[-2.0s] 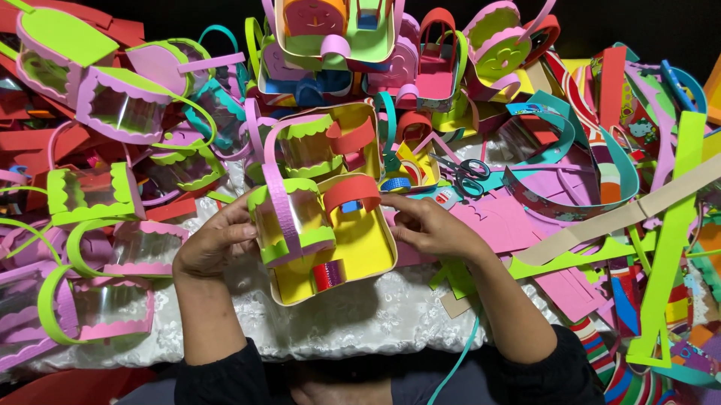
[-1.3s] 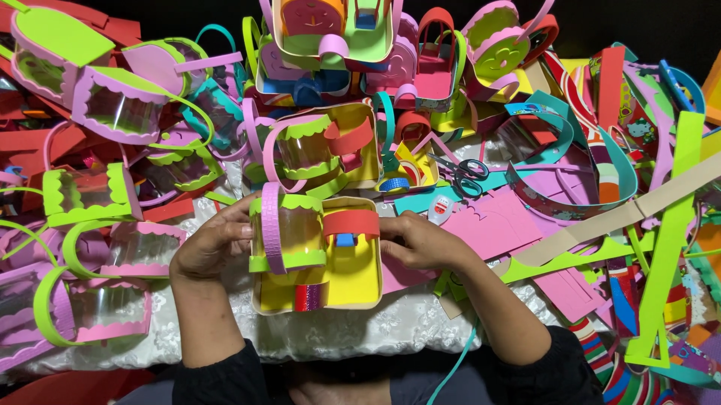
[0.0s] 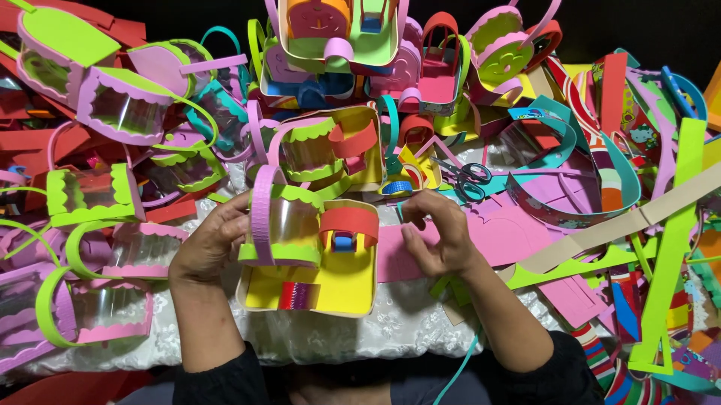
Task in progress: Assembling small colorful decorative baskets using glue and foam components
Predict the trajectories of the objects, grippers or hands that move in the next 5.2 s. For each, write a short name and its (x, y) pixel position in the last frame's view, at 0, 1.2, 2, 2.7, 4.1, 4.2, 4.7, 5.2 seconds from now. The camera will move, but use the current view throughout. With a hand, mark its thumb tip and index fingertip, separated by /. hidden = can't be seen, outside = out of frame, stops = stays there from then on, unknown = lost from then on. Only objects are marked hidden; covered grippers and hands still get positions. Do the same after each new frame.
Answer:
yellow tray basket with shiny red loop: (310, 254) (328, 155) (332, 150) (341, 136) (316, 145) (317, 150) stops
yellow tray basket with green loop and striped sides: (329, 151) (472, 36) (477, 30) (498, 35) (179, 143) (181, 142) (186, 140) (173, 102)
left hand: (252, 219)/(277, 188) (297, 203)/(296, 197) (297, 185)/(284, 174) (300, 144)/(291, 142) (153, 178)/(164, 139) (147, 177)/(159, 139) (139, 176)/(155, 144) (163, 161)/(181, 142)
right hand: (402, 238)/(398, 211) (511, 70)/(523, 63) (513, 61)/(527, 57) (550, 67)/(570, 58) (355, 188)/(361, 171) (355, 192)/(360, 173) (343, 192)/(360, 181) (353, 203)/(364, 179)

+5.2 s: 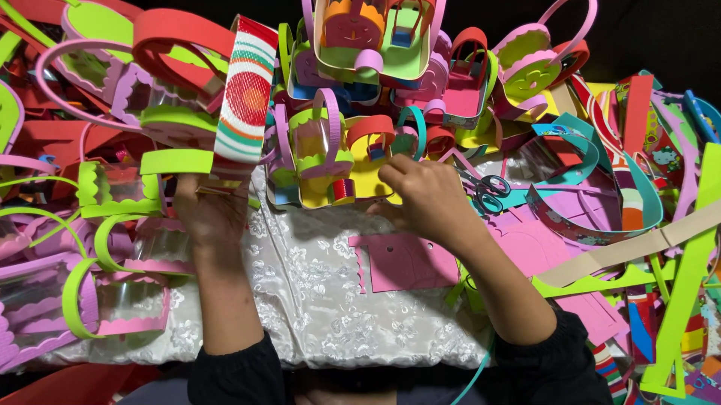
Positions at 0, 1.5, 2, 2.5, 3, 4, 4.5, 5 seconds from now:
yellow tray basket with green loop and striped sides: (203, 101) (361, 271) (369, 262) (371, 259) (370, 262) (370, 262) (370, 262) (370, 256)
white glue bottle: hidden hidden (464, 213) (447, 213) (464, 202) (522, 173) (514, 174) (440, 213)
small red piece with black loop: (496, 282) (496, 282) (496, 282) (433, 300) (460, 268) (469, 266) hidden hidden
left hand: (192, 160)/(210, 141) (342, 336)/(326, 309) (366, 322)/(357, 312) (372, 307)/(371, 288) (447, 294)/(433, 262) (455, 268)/(454, 266) (400, 332)/(407, 322) (393, 295)/(399, 273)
right hand: (375, 210)/(388, 188) (446, 256)/(450, 250) (447, 220)/(467, 200) (447, 199)/(437, 195) (468, 185)/(456, 179) (538, 156)/(529, 154) (531, 157)/(523, 156) (448, 196)/(435, 193)

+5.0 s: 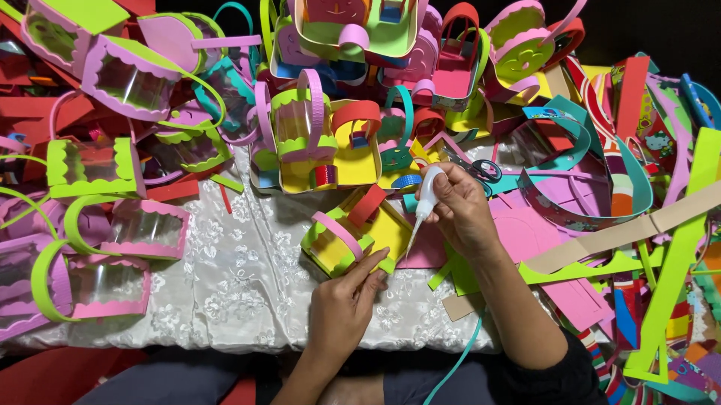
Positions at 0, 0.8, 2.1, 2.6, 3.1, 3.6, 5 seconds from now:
white glue bottle: (428, 195) (418, 198) (418, 197) (417, 198) (418, 198) (420, 199) (461, 216)
left hand: (379, 276)/(385, 254) (372, 271)/(380, 264) (373, 274)/(380, 265) (372, 274)/(380, 266) (369, 274)/(379, 265) (371, 272)/(378, 265) (365, 297)/(363, 291)
right hand: (436, 177)/(424, 174) (424, 186)/(415, 175) (422, 187)/(415, 177) (421, 189)/(414, 178) (422, 188)/(415, 177) (421, 187)/(414, 182) (388, 278)/(366, 263)

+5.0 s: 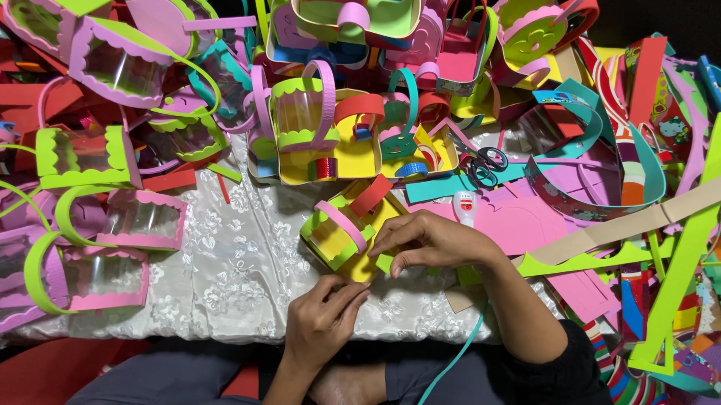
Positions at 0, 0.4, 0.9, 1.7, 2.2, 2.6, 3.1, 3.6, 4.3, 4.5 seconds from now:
left hand: (365, 292)/(363, 286) (365, 291)/(366, 288) (365, 292)/(366, 289) (363, 291)/(368, 289) (365, 292)/(368, 289) (365, 292)/(366, 289) (336, 272)/(300, 209) (343, 275)/(313, 209) (345, 281)/(313, 210) (341, 276)/(311, 207)
right hand: (388, 273)/(366, 258) (376, 264)/(368, 257) (371, 266)/(367, 262) (370, 267)/(366, 262) (370, 267)/(367, 262) (368, 269)/(366, 264) (369, 270)/(369, 266) (367, 269)/(365, 265) (367, 269)/(364, 266) (365, 262)/(364, 252)

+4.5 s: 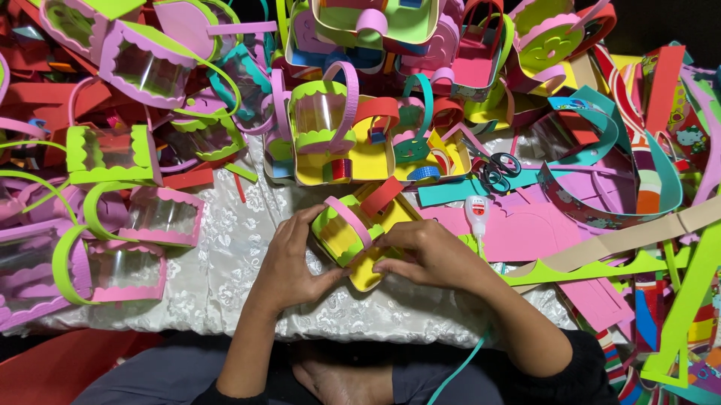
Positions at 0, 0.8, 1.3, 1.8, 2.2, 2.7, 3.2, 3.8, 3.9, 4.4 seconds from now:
yellow tray basket with shiny red loop: (341, 135) (341, 135) (341, 135) (341, 135) (341, 135) (337, 146) (335, 136) (333, 122) (331, 117) (361, 107)
yellow tray basket with green loop and striped sides: (364, 234) (361, 246) (359, 239) (363, 219) (505, 102) (540, 79) (541, 10) outside (520, 1) outside
left hand: (353, 275)/(325, 207) (316, 269)/(311, 198) (320, 280)/(303, 202) (333, 264)/(303, 194) (415, 197)/(400, 147) (403, 210)/(398, 197) (369, 181)/(383, 175) (360, 184)/(367, 166) (365, 174)/(370, 161) (365, 162)/(364, 144)
right hand: (377, 262)/(376, 252) (416, 196)/(412, 221) (405, 214)/(396, 206) (447, 261)/(425, 157) (574, 166)/(565, 123) (632, 127)/(601, 95) (615, 58)/(596, 39) (581, 31)/(576, 12) (592, 30)/(588, 10) (542, 31)/(571, 6)

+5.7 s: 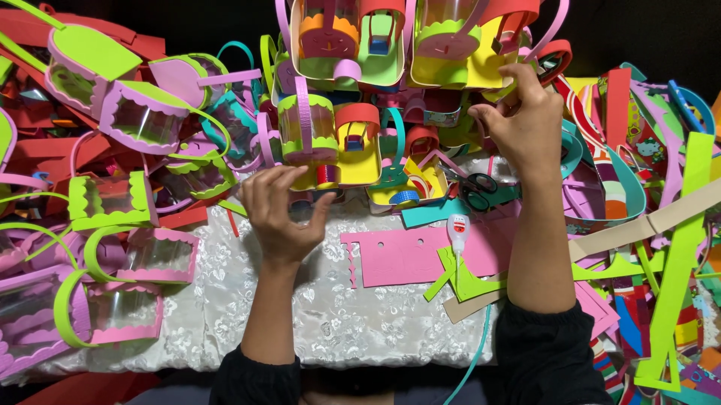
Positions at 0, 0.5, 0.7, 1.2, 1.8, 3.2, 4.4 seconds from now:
yellow and red striped foam scrap: (418, 179) (417, 175) (413, 174) (413, 173) (460, 164) (490, 225) (490, 225)
clear basket with green scalloped trim and lilac ends: (199, 174) (199, 174) (199, 174) (199, 174) (195, 170) (181, 159) (181, 177)
clear basket with lilac scalloped trim and green handle: (144, 118) (144, 118) (144, 118) (144, 118) (144, 118) (123, 111) (172, 117)
red foam strip: (617, 106) (617, 106) (617, 106) (617, 106) (617, 106) (617, 106) (692, 104)
left hand: (325, 192)/(298, 170) (193, 185)/(197, 171) (200, 185)/(203, 171) (207, 186)/(207, 173) (206, 187)/(198, 178) (195, 170)/(137, 174) (201, 207)/(136, 196)
right hand: (469, 110)/(497, 77) (402, 216)/(419, 215) (388, 206)/(408, 208) (412, 180)/(416, 162) (469, 162)/(459, 151) (572, 134)/(567, 127) (585, 120)/(607, 122)

